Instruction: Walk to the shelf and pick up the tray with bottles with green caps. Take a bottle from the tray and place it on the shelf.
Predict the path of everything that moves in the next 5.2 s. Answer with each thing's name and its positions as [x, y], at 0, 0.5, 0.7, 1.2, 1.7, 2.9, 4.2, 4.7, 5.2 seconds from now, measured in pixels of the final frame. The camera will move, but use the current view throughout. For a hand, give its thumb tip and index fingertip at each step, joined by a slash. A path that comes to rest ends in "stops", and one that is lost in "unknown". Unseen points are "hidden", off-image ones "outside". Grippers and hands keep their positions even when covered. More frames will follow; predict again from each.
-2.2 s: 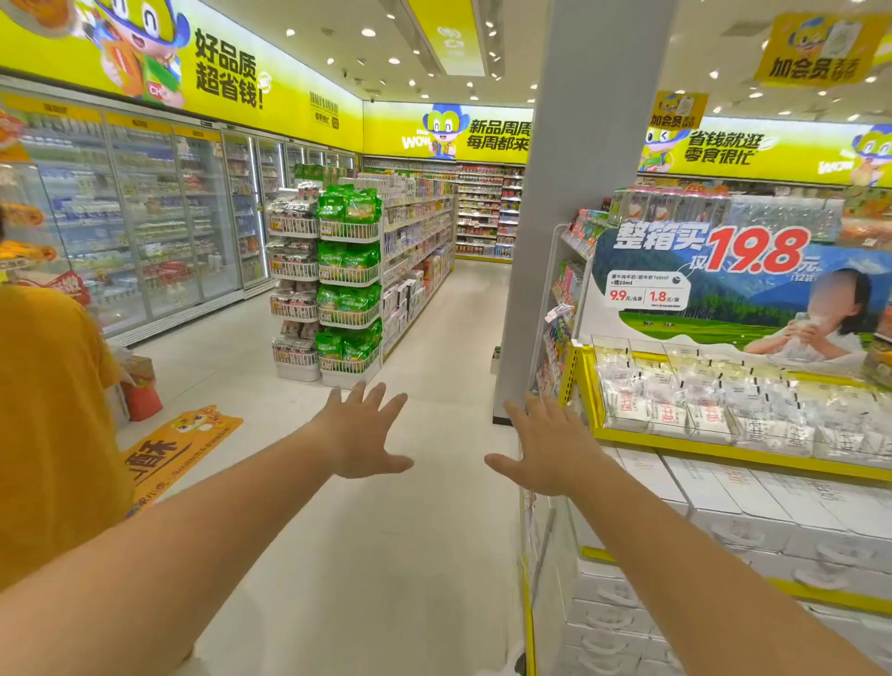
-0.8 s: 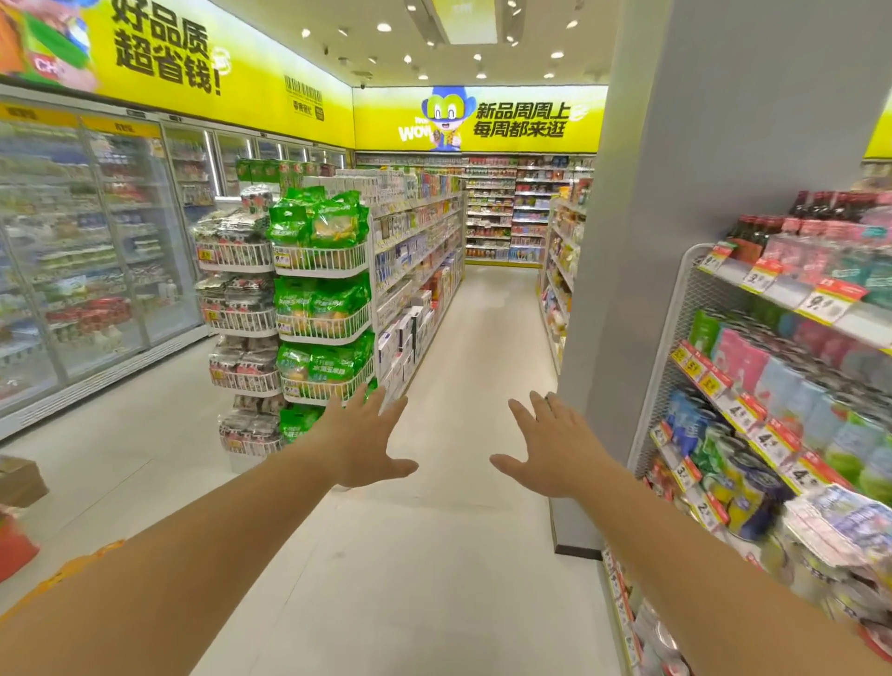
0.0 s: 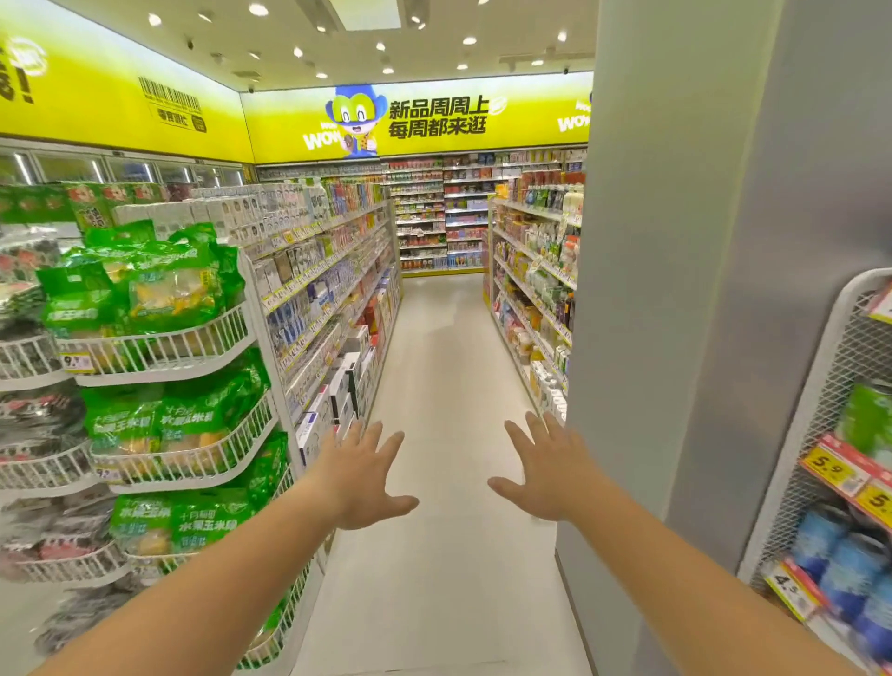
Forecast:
green-capped brown Starbucks bottle: hidden hidden hidden hidden [530, 432] [530, 432] [550, 417] [568, 366] [621, 343]
green-capped brown Starbucks bottle: hidden hidden hidden hidden [551, 486] [551, 486] [565, 442] [577, 377] [643, 352]
left hand: [417, 495]/[400, 422] [428, 356]/[421, 325] [437, 325]/[435, 300] [484, 309]/[491, 291] [521, 321]/[539, 312] [528, 454]/[542, 453] [549, 423]/[556, 419] [572, 367]/[579, 362] [627, 343]/[620, 338]
right hand: [491, 474]/[511, 415] [475, 357]/[491, 331] [479, 333]/[496, 314] [517, 319]/[539, 312] [540, 333]/[564, 334] [550, 490]/[566, 491] [562, 442]/[565, 438] [574, 374]/[580, 369] [633, 343]/[641, 338]

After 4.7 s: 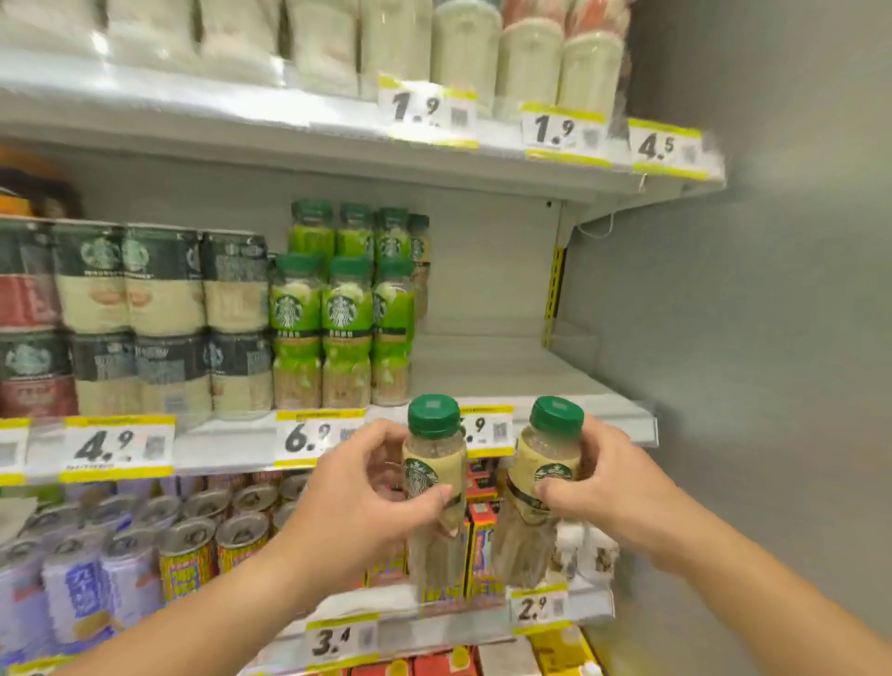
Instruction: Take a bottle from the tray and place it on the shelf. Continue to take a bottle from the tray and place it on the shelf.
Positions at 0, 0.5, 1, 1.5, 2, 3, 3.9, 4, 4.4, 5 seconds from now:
green-capped brown Starbucks bottle: [436, 495] [554, 246] [503, 256] [490, 260] [481, 255] [489, 222] stops
green-capped brown Starbucks bottle: [537, 491] [565, 269] [532, 270] [516, 272] [494, 268] [501, 226] stops
left hand: [454, 482]/[432, 438] [527, 267]/[517, 256] [477, 260]/[474, 258] [472, 312]/[452, 295] [460, 310]/[447, 305] [474, 333]/[456, 307] [423, 651]/[407, 535] outside/[392, 599] outside outside
right hand: [539, 487]/[526, 444] [544, 258]/[536, 244] [509, 269]/[510, 259] [497, 316]/[501, 299] [473, 312]/[476, 303] [502, 328]/[508, 296] [544, 671]/[542, 553] outside/[532, 624] outside outside

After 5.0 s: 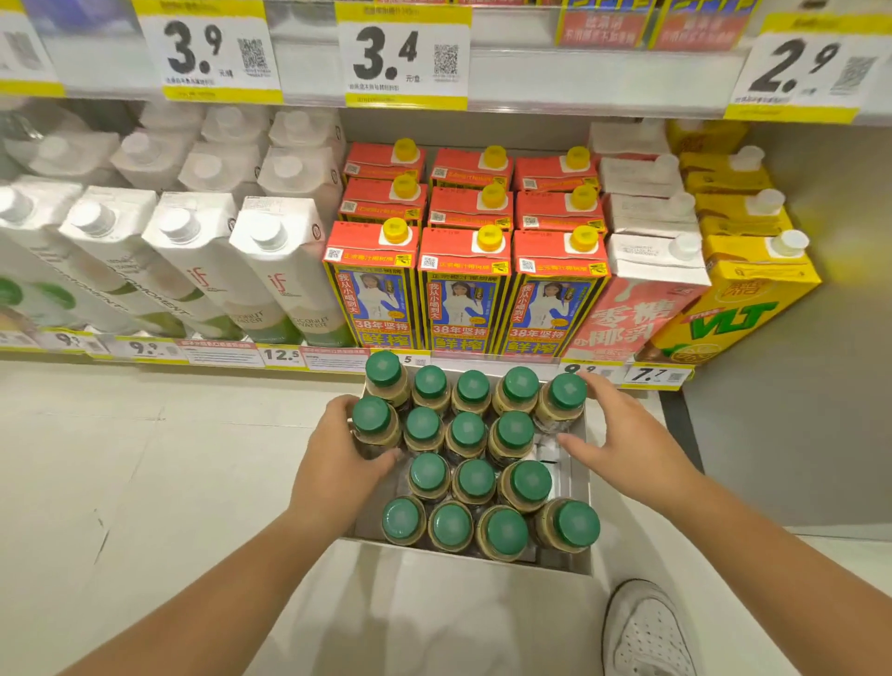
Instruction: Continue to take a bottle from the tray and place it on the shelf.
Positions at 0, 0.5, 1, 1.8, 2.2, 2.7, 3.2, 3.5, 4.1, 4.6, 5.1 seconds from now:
green-capped brown Starbucks bottle: [375, 426] [374, 426] [367, 319] hidden hidden hidden hidden hidden hidden hidden hidden
green-capped brown Starbucks bottle: [560, 403] [561, 397] [639, 290] hidden hidden hidden hidden hidden hidden hidden hidden
left hand: [402, 457]/[372, 407] [400, 451]/[380, 413] [425, 346]/[404, 286] unknown
right hand: [556, 437]/[570, 375] [543, 429]/[556, 394] [594, 331]/[617, 277] unknown

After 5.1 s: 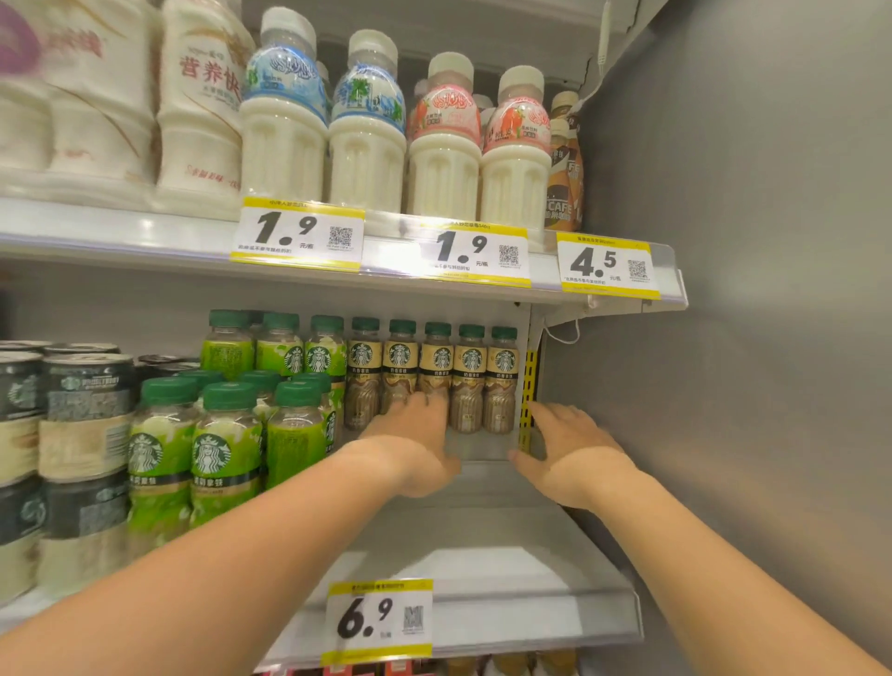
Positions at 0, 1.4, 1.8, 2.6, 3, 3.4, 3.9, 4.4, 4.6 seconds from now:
green-capped brown Starbucks bottle: hidden outside outside outside outside outside [364, 439] [393, 378] [393, 383]
green-capped brown Starbucks bottle: hidden outside outside outside outside outside [486, 460] [481, 385] [468, 390]
left hand: [455, 459]/[442, 401] outside outside outside outside outside [399, 442]/[363, 419] [408, 371]/[381, 352] [406, 374]/[368, 347]
right hand: [511, 448]/[529, 397] outside outside outside outside outside [480, 440]/[471, 416] [474, 369]/[472, 361] [463, 377]/[458, 367]

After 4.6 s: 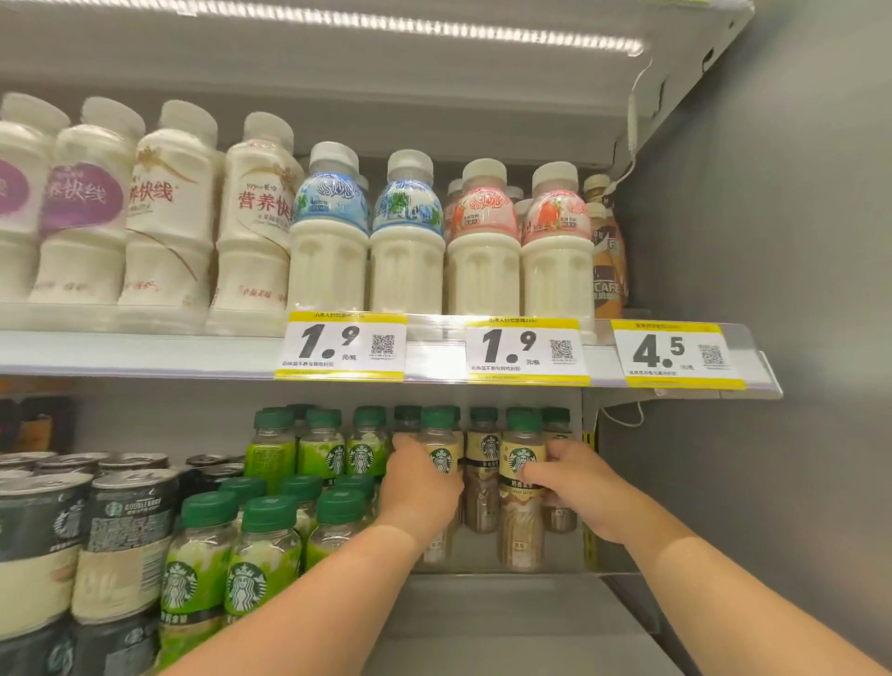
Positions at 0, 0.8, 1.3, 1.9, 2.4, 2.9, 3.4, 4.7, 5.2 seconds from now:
green-capped brown Starbucks bottle: [439, 481] [424, 473] [415, 464] [415, 474] stops
green-capped brown Starbucks bottle: [523, 488] [487, 481] [457, 475] [457, 459] stops
left hand: [453, 473]/[411, 443] [432, 524]/[393, 493] [411, 520]/[406, 496] [417, 542]/[413, 502] [483, 645]/[462, 562] outside outside unknown
right hand: [516, 474]/[510, 461] [477, 522]/[496, 490] [450, 511]/[471, 496] [485, 533]/[488, 487] [522, 610]/[545, 525] outside outside unknown

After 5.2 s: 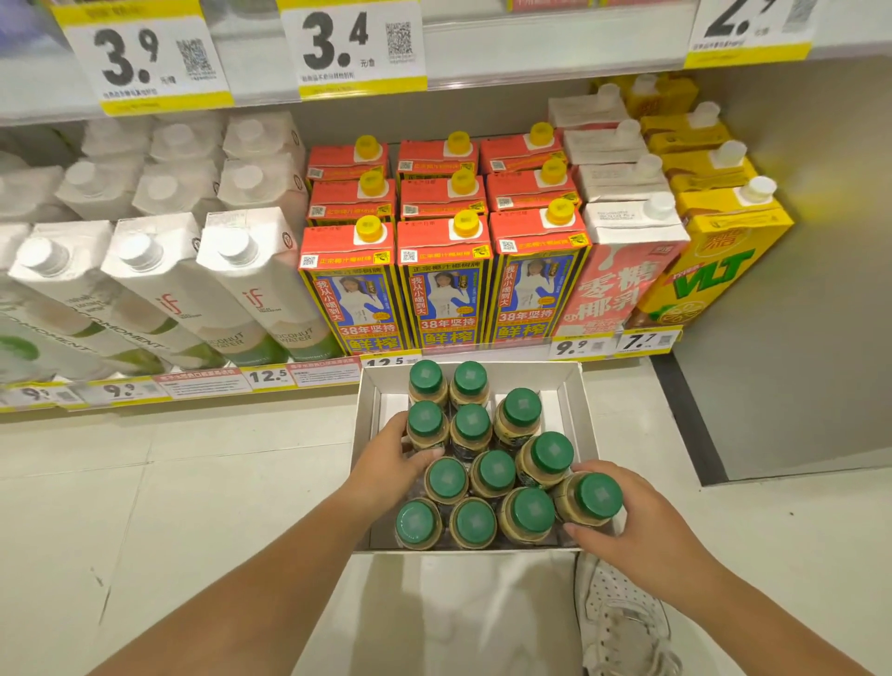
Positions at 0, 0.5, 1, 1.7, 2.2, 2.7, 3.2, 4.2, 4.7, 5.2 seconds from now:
green-capped brown Starbucks bottle: [426, 429] [416, 406] [400, 266] hidden hidden hidden hidden hidden hidden hidden
green-capped brown Starbucks bottle: [588, 500] [611, 476] [875, 286] hidden hidden hidden hidden hidden hidden hidden
left hand: [438, 453]/[429, 419] [430, 432]/[429, 398] [445, 308]/[431, 250] unknown
right hand: [565, 536]/[568, 474] [584, 505]/[588, 447] [717, 339]/[733, 220] unknown

